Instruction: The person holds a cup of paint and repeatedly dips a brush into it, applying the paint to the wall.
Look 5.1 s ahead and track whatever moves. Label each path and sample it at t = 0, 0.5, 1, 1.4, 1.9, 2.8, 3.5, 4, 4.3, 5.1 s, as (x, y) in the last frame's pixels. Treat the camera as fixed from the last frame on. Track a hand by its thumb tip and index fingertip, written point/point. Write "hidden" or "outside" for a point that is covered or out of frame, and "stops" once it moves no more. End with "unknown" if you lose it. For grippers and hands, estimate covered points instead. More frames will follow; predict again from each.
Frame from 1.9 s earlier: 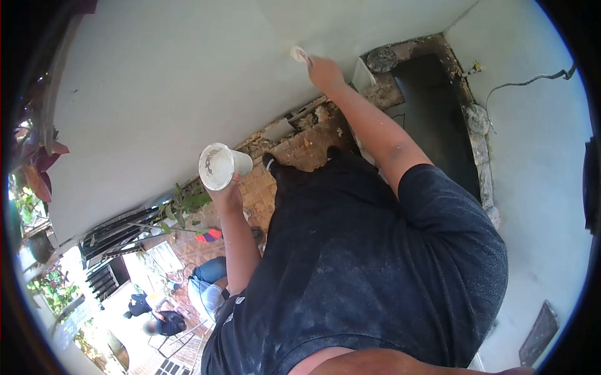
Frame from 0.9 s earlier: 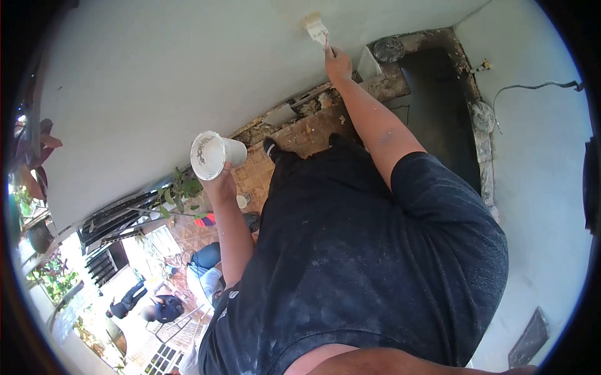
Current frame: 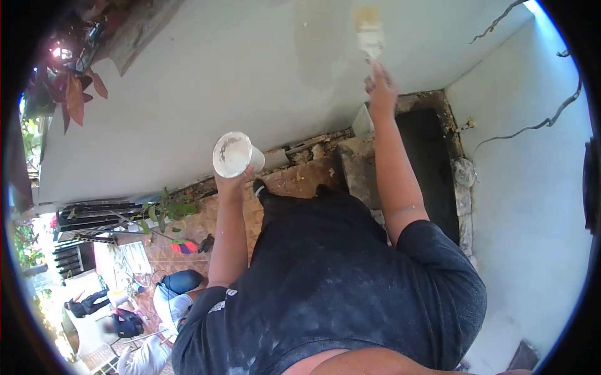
white plastic paint cup: (236, 156) (235, 163) (232, 157) (236, 154) (237, 157) (240, 160) (241, 159) (243, 158) (248, 157) (248, 158)
red-handled paintbrush: (373, 47) (347, 79) (366, 57) (369, 73) (376, 56) (383, 58) (374, 53) (370, 53) (370, 52) (389, 38)
left hand: (252, 168)/(229, 142) (253, 174)/(232, 149) (246, 166)/(223, 144) (253, 166)/(230, 140) (255, 170)/(231, 143) (256, 172)/(233, 147) (257, 171)/(234, 144) (258, 169)/(236, 144) (265, 171)/(243, 143) (267, 172)/(242, 143)
right hand: (372, 66)/(364, 65) (349, 85)/(347, 94) (370, 75)/(369, 75) (371, 86)/(374, 85) (384, 68)/(386, 65) (392, 67)/(391, 66) (379, 62)/(379, 62) (381, 62)/(381, 64) (383, 62)/(385, 63) (397, 53)/(398, 53)

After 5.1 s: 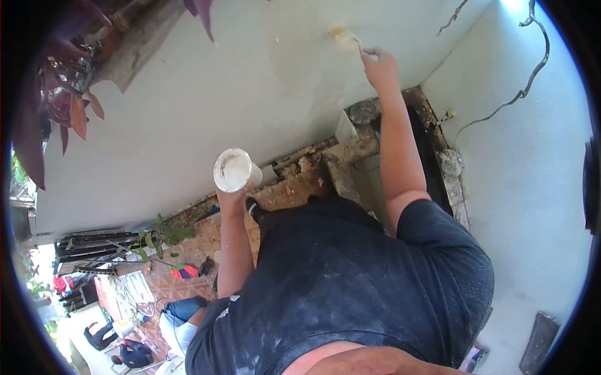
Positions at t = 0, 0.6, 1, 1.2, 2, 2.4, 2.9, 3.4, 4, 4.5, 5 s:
white plastic paint cup: (235, 171) (243, 163) (250, 164) (250, 167) (256, 141) (247, 150) (238, 162) (244, 159) (242, 166) (235, 174) (235, 174)
red-handled paintbrush: (354, 43) (346, 60) (298, 150) (270, 153) (317, 123) (359, 68) (342, 65) (350, 60) (339, 59) (345, 58) (331, 83)
left hand: (254, 181)/(228, 158) (264, 174)/(237, 149) (271, 175)/(242, 149) (273, 178)/(243, 150) (275, 156)/(249, 126) (269, 162)/(240, 133) (255, 170)/(233, 152) (262, 170)/(236, 147) (261, 175)/(238, 155) (256, 182)/(234, 162) (256, 183)/(234, 162)
right hand: (363, 56)/(364, 56) (362, 84)/(358, 71) (330, 123)/(317, 123) (285, 138)/(279, 139) (335, 121)/(328, 122) (382, 80)/(378, 79) (354, 65)/(354, 66) (357, 66)/(357, 66) (343, 75)/(347, 72) (361, 56)/(358, 57) (348, 94)/(347, 96)

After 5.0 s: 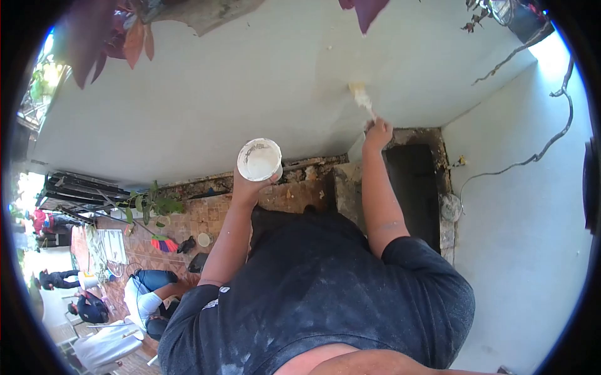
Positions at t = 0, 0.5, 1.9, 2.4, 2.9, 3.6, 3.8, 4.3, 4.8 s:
white plastic paint cup: (259, 160) (257, 158) (262, 160) (262, 157) (263, 155) (266, 154) (268, 151) (261, 154) (247, 166)
red-handled paintbrush: (366, 103) (402, 55) (375, 90) (377, 91) (377, 87) (379, 76) (365, 76) (367, 81) (358, 122)
left hand: (278, 174)/(260, 148) (274, 172)/(256, 146) (279, 175)/(260, 148) (278, 171)/(259, 143) (277, 169)/(259, 142) (283, 168)/(266, 141) (285, 166)/(268, 137) (279, 168)/(259, 139) (264, 182)/(245, 149)
right hand: (380, 117)/(377, 119) (418, 75)/(414, 76) (379, 102)/(380, 104) (382, 101)/(381, 103) (383, 97)/(384, 98) (383, 89)/(385, 91) (369, 86)/(371, 87) (369, 92)/(371, 94) (361, 126)/(361, 127)

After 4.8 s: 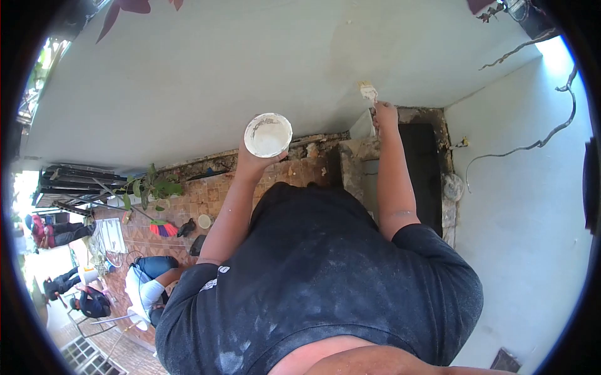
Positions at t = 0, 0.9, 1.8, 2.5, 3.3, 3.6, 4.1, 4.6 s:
white plastic paint cup: (268, 136) (230, 148) (224, 172) (225, 166) (225, 169) (227, 169) (225, 167) (221, 167)
red-handled paintbrush: (372, 97) (234, 145) (210, 174) (272, 150) (275, 151) (276, 150) (261, 153) (256, 143)
left hand: (287, 153)/(264, 119) (247, 167)/(233, 129) (238, 190)/(226, 152) (237, 187)/(228, 147) (237, 191)/(228, 150) (238, 191)/(229, 150) (238, 189)/(227, 148) (233, 187)/(222, 148)
right hand: (375, 101)/(374, 102) (257, 137)/(258, 132) (216, 167)/(222, 162) (305, 131)/(293, 137) (315, 123)/(305, 128) (315, 125)/(306, 130) (297, 122)/(294, 130) (286, 105)/(293, 127)

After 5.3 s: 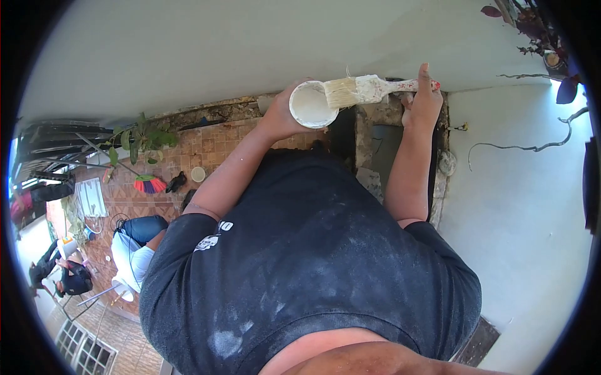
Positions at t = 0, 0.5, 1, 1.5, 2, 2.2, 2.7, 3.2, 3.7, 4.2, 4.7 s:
white plastic paint cup: (314, 104) (335, 94) (388, 75) (382, 73) (366, 88) (370, 89) (371, 95) (388, 96) (398, 97) (382, 92) (385, 92)
red-handled paintbrush: (379, 88) (405, 82) (471, 81) (493, 64) (506, 51) (486, 39) (507, 50) (521, 67) (502, 51) (472, 50) (480, 42)
left hand: (323, 128)/(316, 83) (344, 120)/(340, 73) (396, 100)/(388, 56) (396, 95)/(377, 55) (377, 105)/(363, 74) (385, 108)/(364, 73) (387, 113)/(364, 79) (399, 115)/(383, 81) (410, 116)/(394, 80) (398, 113)/(373, 72) (398, 111)/(379, 74)
right hand: (426, 65)/(422, 79) (449, 87)/(438, 97) (483, 112)/(477, 110) (498, 88)/(494, 87) (507, 57)/(503, 62) (494, 45)/(488, 51) (505, 56)/(501, 60) (518, 69)/(513, 71) (507, 60)/(503, 62) (469, 54)/(472, 56) (476, 51)/(481, 53)

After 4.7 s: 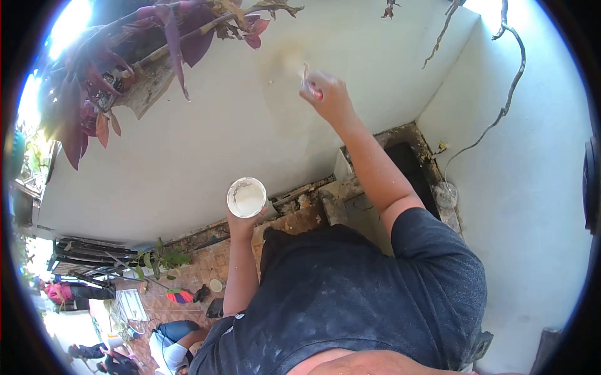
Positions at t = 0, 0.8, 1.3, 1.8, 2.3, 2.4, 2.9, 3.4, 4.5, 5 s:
white plastic paint cup: (246, 198) (245, 200) (240, 201) (239, 199) (243, 196) (243, 194) (239, 199) (219, 224) (169, 283) (173, 281)
red-handled paintbrush: (300, 72) (282, 68) (361, 50) (340, 141) (362, 63) (345, 79) (301, 134) (235, 177) (150, 273) (153, 276)
left hand: (266, 208)/(238, 183) (266, 212)/(239, 187) (259, 210)/(236, 190) (256, 209)/(232, 187) (261, 205)/(239, 183) (263, 203)/(240, 181) (257, 209)/(230, 188) (237, 229)/(210, 213) (183, 286)/(162, 272) (187, 288)/(165, 268)
right hand: (305, 85)/(312, 82) (291, 67)/(301, 70) (358, 59)/(364, 63) (339, 136)/(346, 138) (357, 74)/(361, 74) (346, 92)/(350, 90) (315, 133)/(315, 129) (262, 161)/(256, 151) (149, 266)/(144, 254) (148, 266)/(147, 255)

